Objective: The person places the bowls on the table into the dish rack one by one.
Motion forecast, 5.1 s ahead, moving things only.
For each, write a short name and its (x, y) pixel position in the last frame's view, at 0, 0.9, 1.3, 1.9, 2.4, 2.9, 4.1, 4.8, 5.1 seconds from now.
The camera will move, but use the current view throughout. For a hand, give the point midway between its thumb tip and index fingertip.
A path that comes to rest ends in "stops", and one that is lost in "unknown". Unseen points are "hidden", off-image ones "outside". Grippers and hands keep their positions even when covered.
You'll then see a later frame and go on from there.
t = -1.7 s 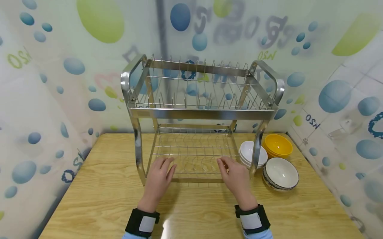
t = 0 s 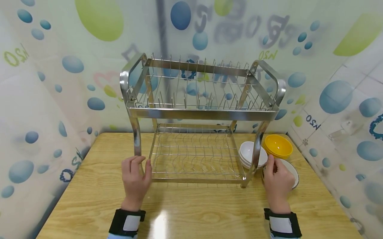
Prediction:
left hand: (143, 159) (125, 158) (122, 157) (126, 157) (126, 157) (125, 156) (129, 152) (152, 150) (159, 148)
right hand: (267, 161) (291, 170) (293, 181) (293, 181) (295, 179) (297, 174) (303, 166) (308, 163) (300, 162)

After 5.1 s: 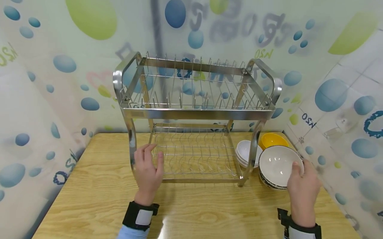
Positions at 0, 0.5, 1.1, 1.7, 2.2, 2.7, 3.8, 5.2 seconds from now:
cream bowl with dark rim: (281, 166) (267, 168) (245, 169) (224, 170) (210, 171) (202, 170) (195, 173) (189, 167)
left hand: (155, 149) (166, 148) (177, 149) (182, 153) (184, 155) (186, 156) (183, 157) (177, 157)
right hand: (297, 161) (280, 160) (257, 158) (233, 158) (218, 159) (209, 157) (202, 158) (204, 157)

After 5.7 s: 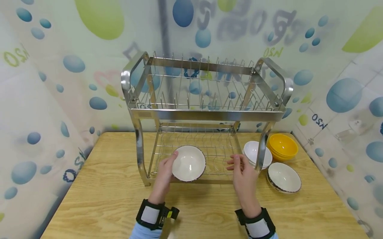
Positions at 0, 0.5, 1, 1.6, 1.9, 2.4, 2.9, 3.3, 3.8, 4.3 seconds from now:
cream bowl with dark rim: (189, 163) (188, 164) (187, 163) (184, 162) (183, 161) (182, 160) (182, 154) (182, 146) (181, 137) (180, 132)
left hand: (176, 154) (175, 154) (173, 153) (171, 153) (170, 152) (168, 151) (167, 145) (170, 135) (172, 126) (173, 115)
right hand: (230, 156) (251, 157) (261, 159) (253, 162) stops

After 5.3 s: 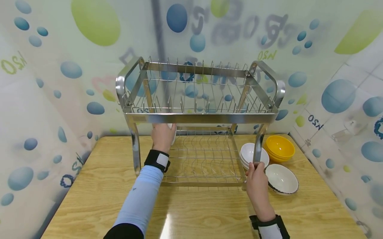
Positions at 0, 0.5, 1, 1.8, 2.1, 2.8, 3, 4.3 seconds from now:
left hand: (166, 121) (168, 126) (169, 130) stops

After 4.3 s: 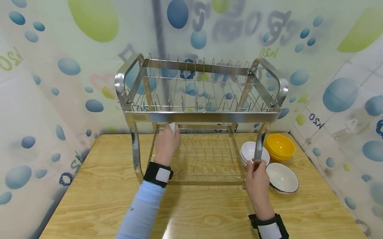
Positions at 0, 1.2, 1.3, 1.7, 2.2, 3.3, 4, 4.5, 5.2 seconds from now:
left hand: (170, 130) (176, 150) (174, 151) (168, 153) (161, 153) (156, 152) (157, 152) (157, 152) (164, 147)
right hand: (249, 162) (269, 156) (270, 157) (276, 159) (286, 163) (294, 185) (293, 186) (294, 184) (299, 180)

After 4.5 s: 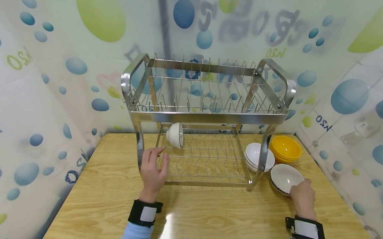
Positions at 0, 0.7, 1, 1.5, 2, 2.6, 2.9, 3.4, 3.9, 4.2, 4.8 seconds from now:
cream bowl with dark rim: (287, 179) (291, 177) (290, 176) (293, 176) (291, 179) (276, 179) (263, 178) (246, 174) (229, 169) (219, 167) (211, 167)
left hand: (162, 152) (169, 147) (172, 146) (177, 146) (180, 148) (185, 150) (187, 150) (189, 150) (189, 149) (192, 151) (195, 152)
right hand: (300, 187) (305, 183) (307, 181) (313, 177) (308, 174) (289, 171) (275, 170) (259, 167) (243, 161) (233, 159) (223, 158)

